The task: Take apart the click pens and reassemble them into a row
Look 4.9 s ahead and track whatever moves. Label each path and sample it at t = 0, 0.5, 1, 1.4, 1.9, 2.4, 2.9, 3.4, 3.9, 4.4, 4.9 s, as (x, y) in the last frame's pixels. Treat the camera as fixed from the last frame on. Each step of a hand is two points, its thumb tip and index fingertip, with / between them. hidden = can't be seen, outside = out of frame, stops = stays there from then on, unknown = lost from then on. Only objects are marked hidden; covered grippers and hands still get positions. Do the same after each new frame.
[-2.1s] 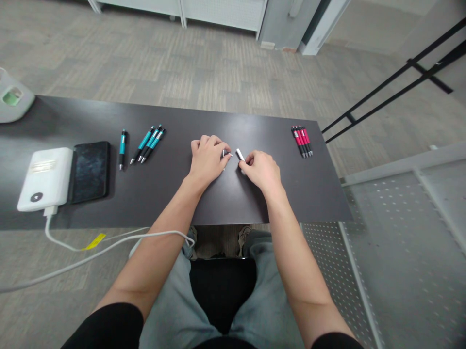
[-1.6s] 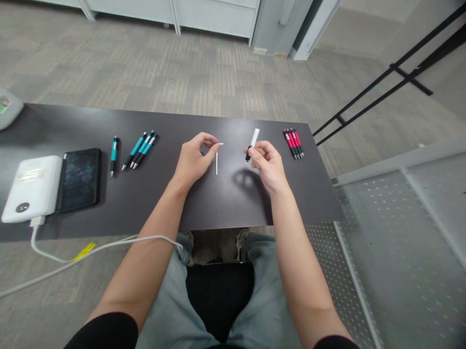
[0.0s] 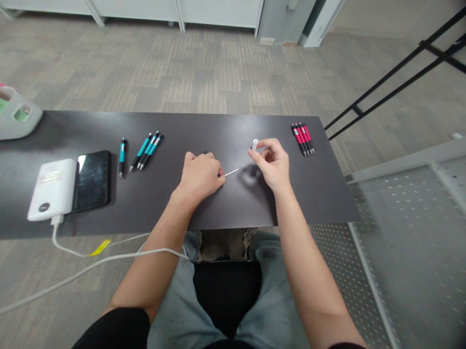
white pen barrel: (254, 145) (256, 154) (263, 159) (272, 162) (243, 157) (238, 159) (237, 159) (235, 160) (236, 157) (237, 155) (235, 159)
thin white ink refill: (229, 174) (228, 175) (228, 176) (226, 161) (208, 131) (225, 145) (226, 147) (225, 147) (227, 144) (228, 142) (222, 149)
small pen spring: hidden hidden (213, 157) (213, 157) (213, 157) hidden hidden hidden hidden hidden (207, 136)
left hand: (219, 173)/(220, 179) (220, 178)/(220, 181) (217, 179)/(220, 181) (222, 168)/(220, 168) (222, 133)/(210, 134) (238, 157)/(228, 150) (230, 143)/(220, 141) (232, 146)/(222, 143) (222, 153)/(216, 146) (216, 161)/(216, 159) (211, 136)/(200, 134)
right hand: (242, 150)/(254, 150) (244, 158)/(255, 155) (251, 163)/(258, 159) (253, 167)/(264, 161) (240, 164)/(241, 161) (236, 164)/(235, 163) (235, 165)/(234, 164) (234, 165)/(232, 165) (232, 163)/(233, 163) (236, 163)/(236, 162) (237, 166)/(236, 166)

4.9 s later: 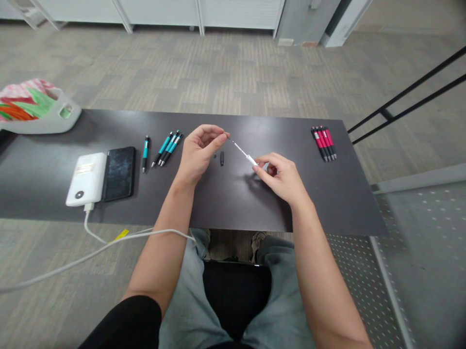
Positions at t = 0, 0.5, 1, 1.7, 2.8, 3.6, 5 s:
black pen grip section: (222, 158) (222, 158) (222, 158) (213, 132) (237, 150) (243, 153) (242, 152)
small pen spring: (228, 137) (234, 145) (238, 143) (234, 147) hidden hidden hidden
left hand: (232, 138)/(219, 135) (242, 151)/(231, 139) (223, 166)/(222, 153) (218, 132)/(206, 125) (244, 157)/(234, 147) (247, 160)/(235, 152) (248, 160)/(236, 152)
right hand: (253, 168)/(252, 168) (252, 168)/(250, 168) (254, 167)/(254, 168) (253, 169)/(252, 169) (250, 166)/(248, 167) (249, 158)/(249, 168) (245, 161)/(248, 164)

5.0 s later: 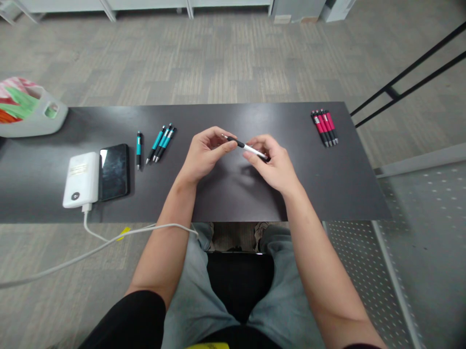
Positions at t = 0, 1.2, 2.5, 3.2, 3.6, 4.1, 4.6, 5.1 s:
black pen grip section: (236, 142) (235, 139) (241, 137) (250, 139) (237, 141) stops
silver pen tip cone: hidden hidden hidden (220, 128) (225, 132) stops
left hand: (244, 150)/(231, 143) (242, 144)/(233, 139) (221, 152)/(211, 147) (225, 126)/(214, 124) (231, 128)/(217, 127) (237, 142)/(224, 131) (232, 137)/(223, 129) (230, 132)/(226, 132)
right hand: (241, 151)/(245, 154) (238, 154)/(243, 154) (244, 149)/(246, 153) (243, 153)/(241, 156) (247, 152)/(237, 145) (249, 150)/(241, 144) (246, 151)/(245, 149) (244, 149)/(243, 151)

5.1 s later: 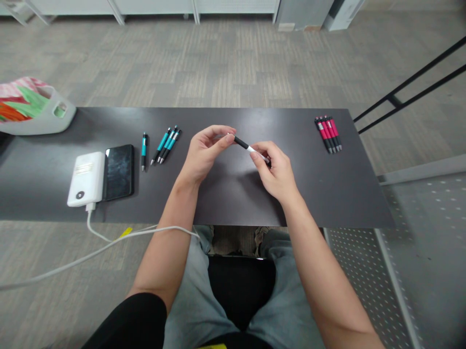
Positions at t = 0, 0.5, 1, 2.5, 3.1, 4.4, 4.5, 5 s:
white pen barrel: (256, 153) (253, 152) (252, 153) (248, 154) (280, 143) (330, 141) (328, 140) (349, 144)
black pen grip section: (241, 142) (243, 145) (243, 147) (239, 144) (259, 153) (315, 136) (314, 134) (332, 159)
silver pen tip cone: (232, 137) (234, 140) (235, 141) (231, 136) (250, 159) (308, 133) (308, 131) (325, 165)
left hand: (237, 136)/(232, 136) (239, 140)/(235, 138) (240, 138)/(231, 139) (236, 134)/(232, 135) (237, 139)/(232, 141) (232, 143)/(230, 146) stops
right hand: (249, 153)/(247, 155) (246, 153)/(247, 157) (246, 155)/(246, 161) (242, 147)/(240, 163) (285, 133)/(295, 121) (331, 145)/(331, 140) (330, 147)/(327, 142) (354, 129)/(360, 131)

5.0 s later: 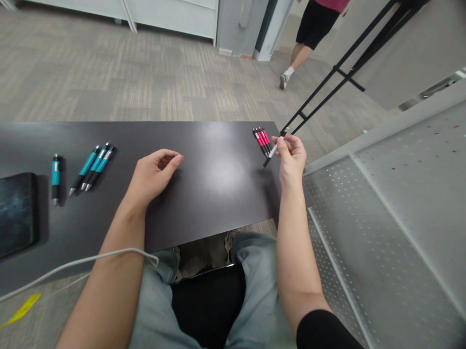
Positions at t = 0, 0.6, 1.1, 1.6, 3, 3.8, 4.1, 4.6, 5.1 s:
white pen barrel: (275, 148) (254, 159) (252, 161) (256, 141) stops
black pen grip section: (267, 161) (260, 167) (257, 169) (260, 150) stops
silver pen tip cone: (264, 167) hidden hidden hidden hidden hidden hidden (262, 157) (262, 157)
teal click pen: hidden hidden hidden hidden hidden (110, 159) (118, 163) (189, 167) (203, 165)
left hand: (183, 157)/(181, 161) (183, 158)/(181, 162) (184, 158)/(181, 161) (185, 159)/(183, 162) (180, 158)/(179, 160) (102, 166)/(97, 168) (111, 169)/(106, 173) (193, 167)/(187, 169) (192, 147)/(202, 144)
right hand: (275, 137)/(280, 138) (252, 168)/(262, 169) (259, 173)/(262, 175) (259, 153)/(265, 153) (265, 156)/(267, 155) (242, 159)/(244, 157) (231, 159)/(232, 159) (196, 171)/(195, 169) (201, 167)/(202, 179)

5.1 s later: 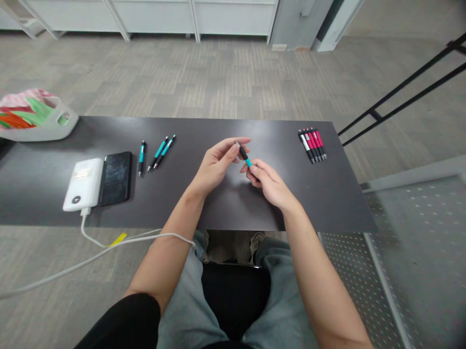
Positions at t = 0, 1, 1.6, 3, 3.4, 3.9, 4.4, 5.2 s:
silver pen tip cone: (237, 142) (239, 145) hidden (199, 154) stops
left hand: (241, 143)/(249, 142) (243, 140)/(244, 143) (235, 139)/(236, 140) (244, 149)/(252, 153) (246, 144)/(244, 149) (248, 145)/(242, 151) stops
right hand: (246, 163)/(243, 175) (245, 156)/(244, 168) (239, 163)/(246, 160) (235, 156)/(235, 171) (236, 157)/(234, 156) (237, 156)/(241, 167) (234, 160)/(241, 161) (234, 161)/(238, 160)

